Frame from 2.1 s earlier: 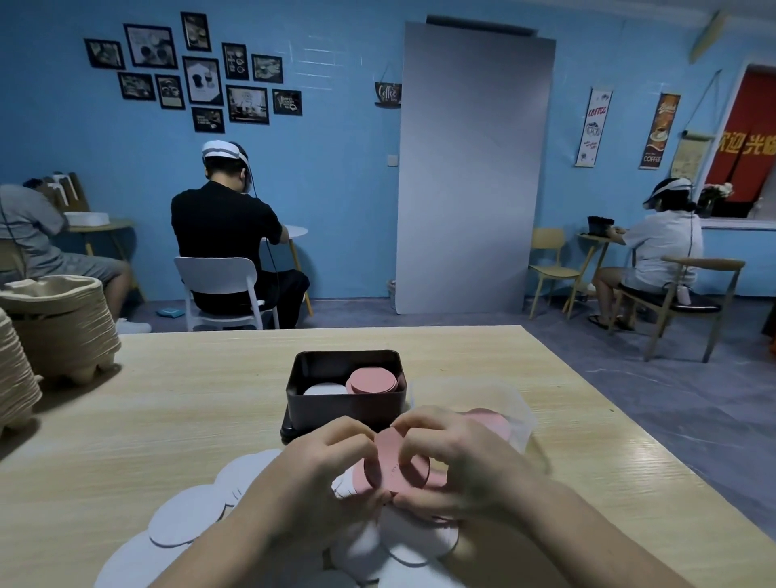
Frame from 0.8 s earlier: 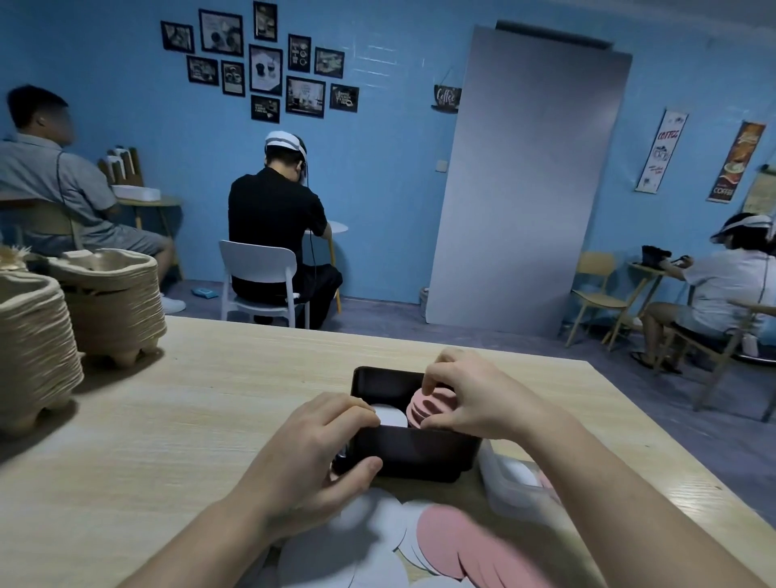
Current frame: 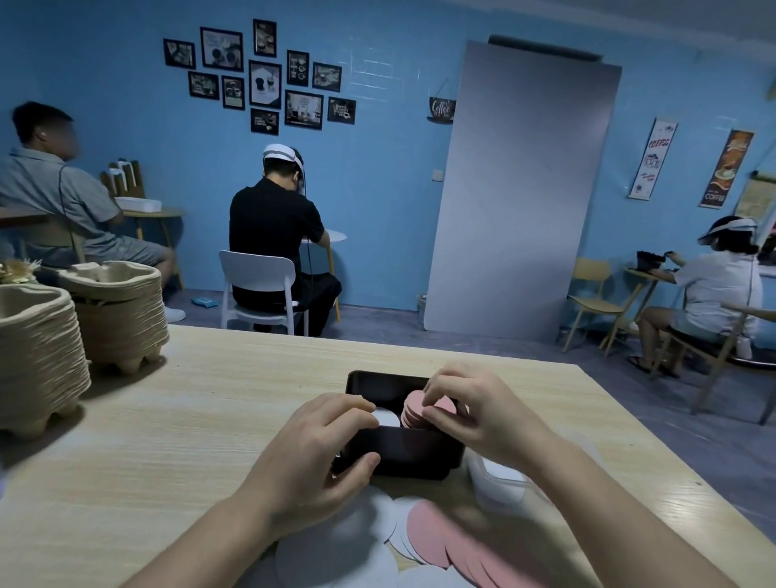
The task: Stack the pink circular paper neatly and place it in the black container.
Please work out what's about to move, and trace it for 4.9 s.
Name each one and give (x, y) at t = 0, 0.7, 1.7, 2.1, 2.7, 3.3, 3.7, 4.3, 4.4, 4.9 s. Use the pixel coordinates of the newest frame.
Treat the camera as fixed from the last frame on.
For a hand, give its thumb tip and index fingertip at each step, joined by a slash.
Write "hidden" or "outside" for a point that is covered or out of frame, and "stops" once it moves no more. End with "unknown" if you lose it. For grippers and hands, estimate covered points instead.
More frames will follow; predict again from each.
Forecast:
stack of pink paper circles: (461, 546) (454, 528) (508, 534) (507, 537) (448, 527) (460, 525) (461, 532) (488, 533) stops
left hand: (374, 455)/(376, 429) (436, 542)/(431, 544) outside/(492, 528) outside/(491, 507) outside/(459, 526) (463, 582)/(455, 547) (472, 585)/(460, 556) (468, 567)/(461, 525) (480, 581)/(469, 519) (453, 561)/(438, 512)
right hand: (425, 407)/(431, 410) (503, 563)/(509, 564) outside/(548, 545) outside/(546, 548) outside/(481, 520) outside/(496, 558) outside/(492, 572) outside/(529, 570) stops

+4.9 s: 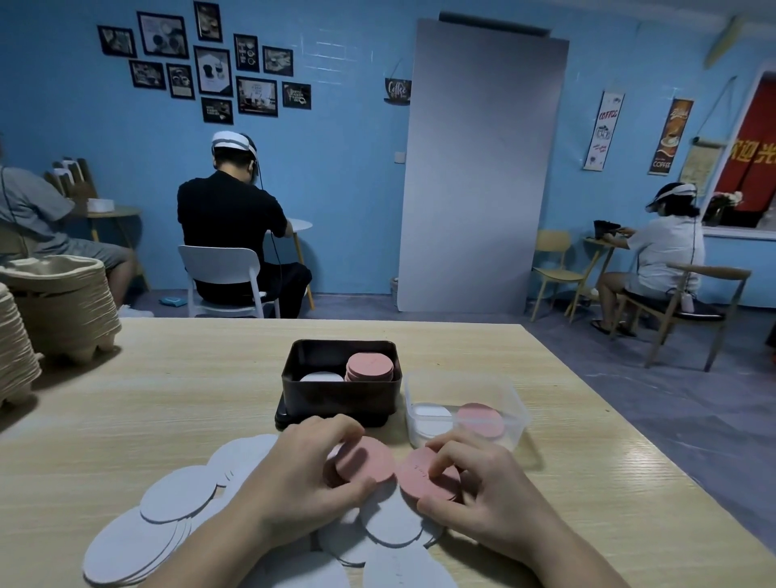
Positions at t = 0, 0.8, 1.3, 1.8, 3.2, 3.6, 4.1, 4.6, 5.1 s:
stack of pink paper circles: (427, 474) (369, 452) (382, 456) (390, 466) (390, 468) (390, 469) (371, 454) (376, 451) (377, 459)
left hand: (373, 480)/(364, 444) (373, 471)/(360, 432) (368, 477)/(362, 447) (372, 487)/(368, 447) (343, 483)/(360, 435) (325, 458)/(331, 423) (362, 474)/(344, 453) (365, 474)/(348, 453) (364, 486)/(354, 460)
right hand: (421, 503)/(438, 484) (372, 474)/(376, 454) (379, 488)/(386, 459) (382, 495)/(389, 473) (384, 498)/(395, 474) (385, 499)/(394, 475) (372, 490)/(379, 463) (372, 482)/(389, 461) (370, 490)/(385, 465)

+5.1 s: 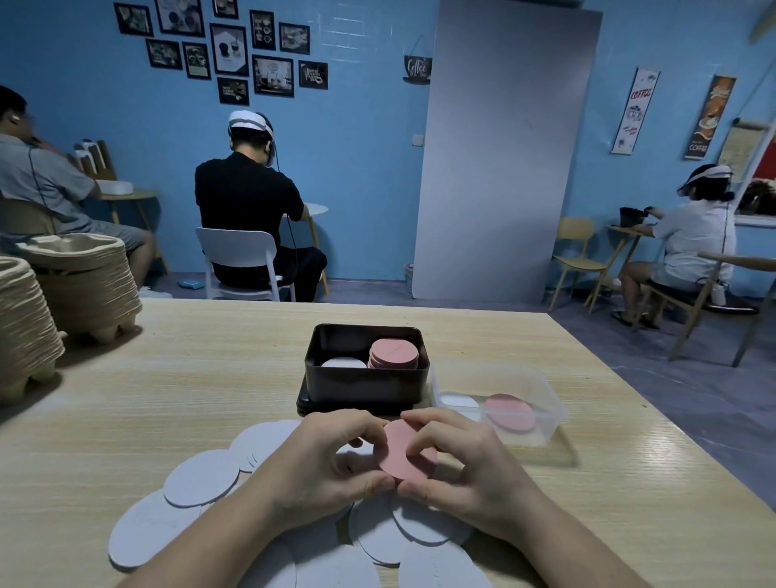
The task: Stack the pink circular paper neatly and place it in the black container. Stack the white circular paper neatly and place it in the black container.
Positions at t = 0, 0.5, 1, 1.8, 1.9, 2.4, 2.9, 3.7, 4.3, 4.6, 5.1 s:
stack of pink paper circles: (405, 450) (400, 453) (397, 346) (390, 347) stops
stack of white paper circles: hidden hidden (375, 456) (375, 456) (375, 456) (375, 456) (373, 457) (366, 445) (313, 438) (319, 441) (310, 448)
left hand: (392, 477)/(381, 450) (386, 475)/(378, 451) (335, 379)/(335, 361) (324, 386)/(326, 372) (324, 385)/(326, 369) (287, 430)/(288, 434) (291, 464)/(297, 445) (283, 479)/(289, 432) (299, 461)/(289, 434) (307, 469)/(298, 440) (313, 481)/(303, 442)
right hand: (399, 483)/(414, 457) (392, 482)/(410, 459) (394, 362)/(404, 345) (382, 361)/(397, 350) (386, 348)/(398, 341) (374, 442)/(380, 452) (368, 470)/(383, 459) (363, 473)/(369, 444) (313, 454)/(316, 412) (316, 461)/(323, 408) (317, 480)/(319, 438)

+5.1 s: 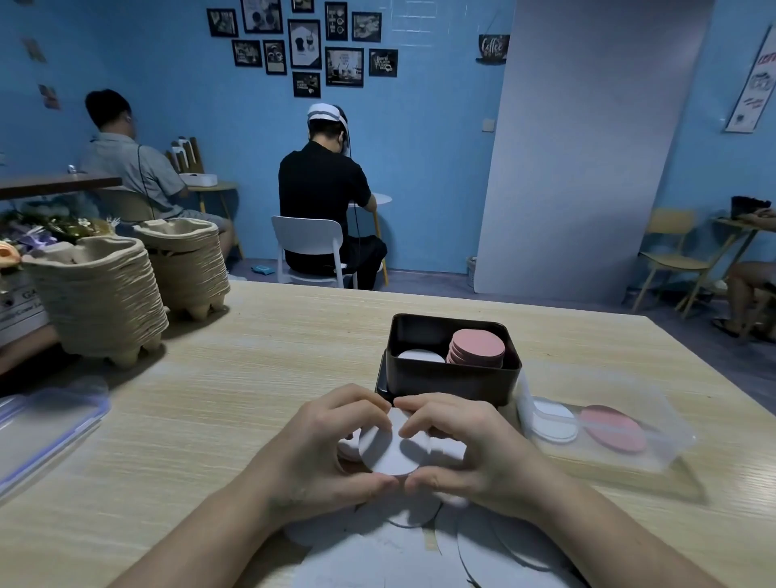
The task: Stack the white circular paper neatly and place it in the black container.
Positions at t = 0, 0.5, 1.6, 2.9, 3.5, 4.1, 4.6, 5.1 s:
stack of white paper circles: (394, 443) (403, 433) (418, 444) (399, 438) (404, 441) (415, 445) (415, 446) (400, 436)
left hand: (399, 479)/(388, 436) (383, 465)/(375, 436) (365, 459)/(351, 438) (396, 469)/(376, 442) (393, 479)/(379, 438) (370, 459)/(367, 421) (364, 436)/(347, 408) (400, 471)/(377, 427)
right hand: (404, 478)/(404, 434) (408, 465)/(408, 436) (419, 479)/(424, 449) (401, 471)/(404, 444) (404, 478)/(408, 447) (414, 484)/(416, 448) (412, 484)/(416, 449) (402, 471)/(399, 441)

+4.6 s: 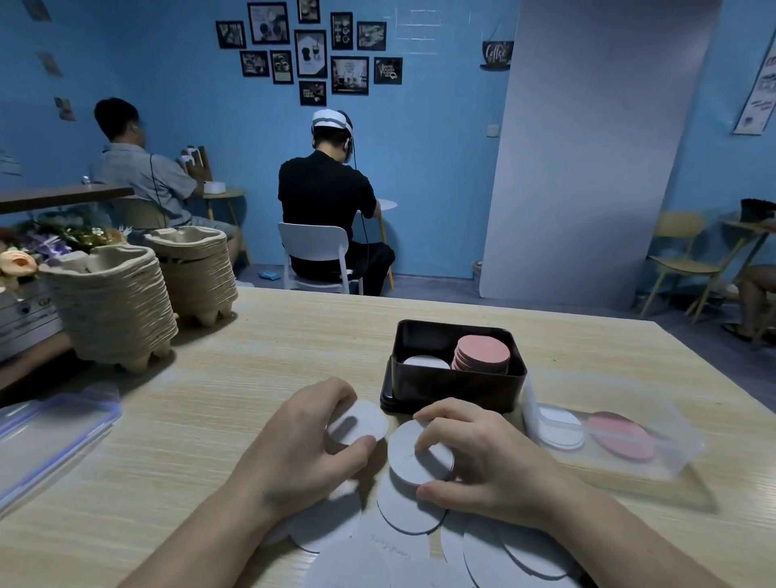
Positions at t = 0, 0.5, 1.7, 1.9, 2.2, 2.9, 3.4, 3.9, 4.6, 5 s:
stack of white paper circles: (421, 452) (406, 442) (407, 449) (413, 448) (419, 448) (418, 446) (403, 435) (409, 441) (408, 458) (421, 414)
left hand: (370, 442)/(353, 414) (405, 478)/(383, 433) (400, 487)/(385, 450) (385, 464)/(379, 427) (363, 460)/(355, 418) (387, 455)/(375, 421) (402, 468)/(386, 419) (402, 475)/(394, 432) (405, 492)/(392, 446) (416, 442)/(406, 405)
right hand: (417, 490)/(422, 455) (408, 477)/(405, 447) (404, 487)/(418, 457) (411, 484)/(421, 454) (419, 488)/(423, 453) (414, 482)/(405, 422) (409, 468)/(413, 447) (408, 476)/(414, 444) (408, 497)/(418, 462) (421, 447)/(425, 414)

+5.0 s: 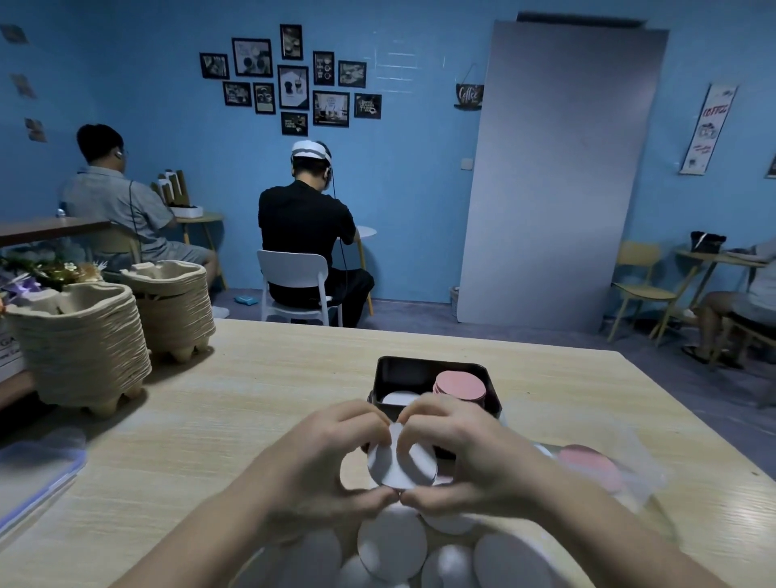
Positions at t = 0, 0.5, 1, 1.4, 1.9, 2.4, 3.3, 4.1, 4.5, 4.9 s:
stack of white paper circles: (401, 457) (413, 363) (404, 384) (403, 395) stops
stack of white paper circles: (392, 543) (392, 543) (392, 543) (392, 543) (392, 543) (388, 550) (377, 520) (369, 498) (361, 500) (364, 491)
left hand: (396, 486)/(387, 448) (363, 400)/(358, 392) (360, 417)/(357, 408) (353, 424)/(354, 416) (293, 489)/(292, 480) (273, 541)/(292, 486) (289, 532)/(282, 492) (367, 542)/(367, 463) (372, 539)/(363, 468) (355, 524)/(339, 499)
right hand: (401, 492)/(405, 458) (410, 383)/(422, 366) (398, 404)/(412, 384) (409, 389)/(417, 383) (386, 463)/(395, 465) (402, 555)/(384, 509) (380, 547)/(370, 489) (375, 523)/(371, 455) (370, 539)/(370, 492) (369, 521)/(374, 488)

